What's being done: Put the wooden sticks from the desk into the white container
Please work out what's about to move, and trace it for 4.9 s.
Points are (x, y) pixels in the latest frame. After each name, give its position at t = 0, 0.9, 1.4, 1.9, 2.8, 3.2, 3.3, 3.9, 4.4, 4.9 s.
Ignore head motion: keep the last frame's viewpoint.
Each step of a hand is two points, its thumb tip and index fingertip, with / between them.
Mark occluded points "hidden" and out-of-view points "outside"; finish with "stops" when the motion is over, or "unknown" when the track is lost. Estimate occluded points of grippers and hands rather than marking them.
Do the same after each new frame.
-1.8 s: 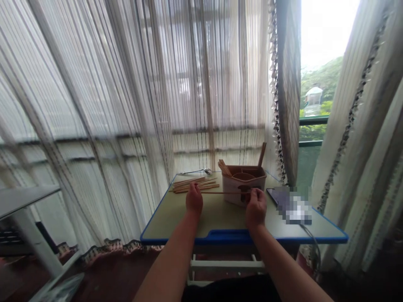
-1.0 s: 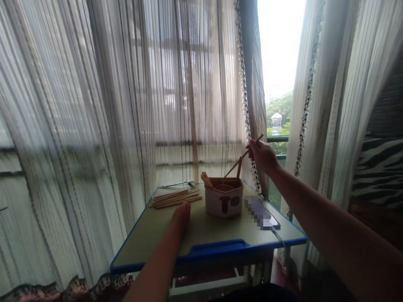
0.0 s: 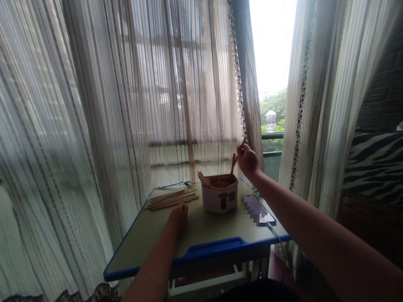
white container: (220, 194) (220, 194) (220, 194) (220, 194) (214, 198) (212, 196) stops
thin pale wooden stick: hidden hidden hidden hidden hidden hidden hidden (176, 213) (184, 207) (192, 207)
left hand: (187, 205)/(186, 211) (190, 205)/(188, 212) (191, 206)/(189, 212) (191, 206)/(188, 213) (186, 208)/(184, 207) (191, 209)/(183, 203) (190, 208)/(183, 204) (181, 211)/(180, 211) (188, 204)/(190, 205) (196, 208)/(196, 205)
right hand: (239, 147)/(238, 149) (232, 150)/(231, 156) (230, 161)/(235, 165) (233, 170)/(236, 174) (231, 186)/(229, 189) (227, 195)/(233, 190) (228, 194)/(233, 191) (227, 197)/(233, 191) (213, 212)/(211, 204) (209, 214)/(209, 216)

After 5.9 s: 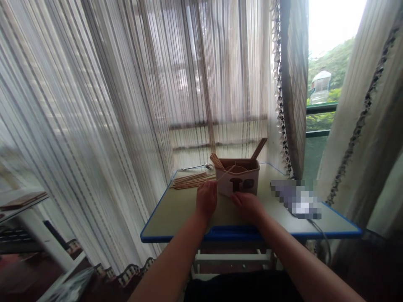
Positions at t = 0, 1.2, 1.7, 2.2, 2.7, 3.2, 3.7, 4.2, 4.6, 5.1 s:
thin pale wooden stick: (222, 176) (255, 168) (230, 154) (222, 150) (219, 157) hidden hidden hidden hidden hidden
left hand: (216, 186)/(218, 186) (223, 190)/(221, 190) (218, 194)/(214, 192) (218, 195)/(214, 192) (219, 194)/(215, 190) (219, 194)/(215, 191) (220, 194)/(216, 192) (218, 193)/(211, 190) (206, 192)/(205, 188) (203, 190)/(202, 188)
right hand: (232, 196)/(233, 200) (264, 167)/(259, 172) (230, 151)/(234, 155) (217, 148)/(218, 149) (217, 149)/(219, 154) (221, 159)/(224, 162) (217, 157)/(222, 163) (219, 148)/(218, 147) (234, 187)/(236, 179) (233, 186)/(234, 178)

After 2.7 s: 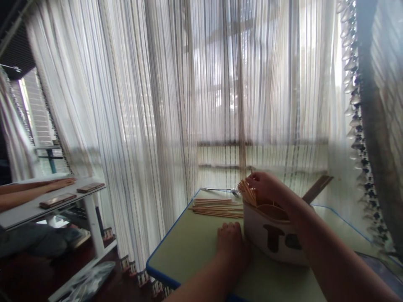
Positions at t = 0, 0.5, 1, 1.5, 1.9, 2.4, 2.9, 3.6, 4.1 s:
thin pale wooden stick: hidden hidden hidden hidden hidden hidden (219, 227) (220, 237) (239, 241)
left hand: (246, 241)/(241, 232) (246, 240)/(241, 234) (247, 240)/(242, 235) (244, 238)/(235, 229) (228, 231)/(228, 223) (224, 226)/(225, 221) (222, 226)/(221, 226) (227, 225)/(229, 228) (243, 238)/(245, 241)
right hand: (248, 178)/(251, 185) (253, 191)/(257, 197) (247, 189)/(254, 198) (250, 182)/(249, 179) (271, 245)/(275, 234) (269, 241)/(271, 228) (262, 248)/(259, 237) (249, 251)/(250, 243) (265, 245)/(263, 236)

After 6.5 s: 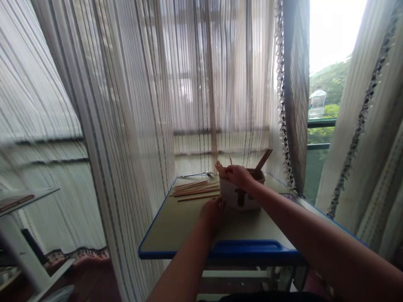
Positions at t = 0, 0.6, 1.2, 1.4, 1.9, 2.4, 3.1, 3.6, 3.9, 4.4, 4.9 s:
left hand: (225, 201)/(224, 204) (225, 202)/(222, 201) (224, 200)/(221, 202) (224, 200)/(221, 203) (210, 202)/(206, 197) (221, 206)/(218, 188) (215, 205)/(218, 196) (189, 193)/(190, 190) (198, 198)/(197, 197) (189, 192)/(190, 190) (184, 199)/(188, 199)
right hand: (226, 172)/(224, 174) (227, 168)/(224, 163) (222, 164)/(221, 166) (223, 164)/(221, 170) (236, 194)/(238, 185) (265, 186)/(257, 188) (264, 188)/(263, 184) (223, 214)/(217, 211) (220, 215)/(215, 213) (220, 214)/(218, 211) (224, 212)/(220, 208)

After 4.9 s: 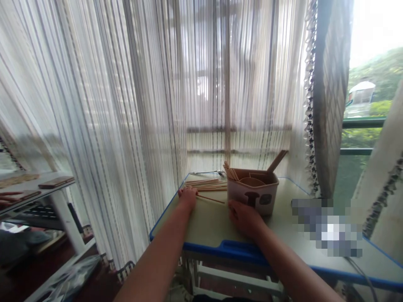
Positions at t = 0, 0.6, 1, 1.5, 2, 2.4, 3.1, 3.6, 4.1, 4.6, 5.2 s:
brown wooden stick: (203, 197) (213, 194) (220, 181) (337, 143) (283, 142) (277, 147) (270, 158) (271, 149) (285, 133) (277, 156) (270, 160)
left hand: (193, 194)/(197, 195) (207, 192)/(210, 190) (211, 193)/(219, 184) (213, 194)/(219, 182) (211, 194)/(215, 187) (212, 194)/(214, 189) (211, 194)/(212, 191) (211, 194)/(211, 192) stops
right hand: (232, 211)/(229, 207) (231, 206)/(231, 209) (238, 202)/(236, 202) (282, 166)/(278, 164) (265, 163)/(265, 166) (266, 158)/(265, 163) (265, 163)/(268, 157) (275, 147)/(273, 146) (270, 149)/(273, 155) (264, 169)/(269, 172) (275, 192)/(280, 185)

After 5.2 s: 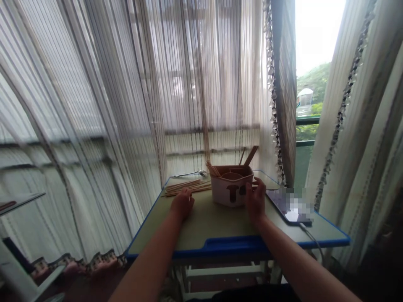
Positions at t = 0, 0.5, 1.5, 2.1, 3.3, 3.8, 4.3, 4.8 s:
brown wooden stick: hidden hidden (188, 199) (188, 199) (211, 196) (212, 195) (236, 197) (241, 188)
left hand: (191, 197)/(191, 196) (193, 198)/(191, 191) (188, 198)/(184, 196) (187, 198)/(184, 196) (193, 197)/(193, 194) (201, 199)/(206, 192) (211, 206)/(211, 198) (212, 203)/(212, 203)
right hand: (248, 185)/(252, 178) (230, 208)/(227, 202) (229, 204)/(221, 194) (237, 192)/(255, 180) (235, 198)/(245, 181) (236, 201)/(234, 198) (254, 194)/(251, 192) (233, 197)/(230, 194)

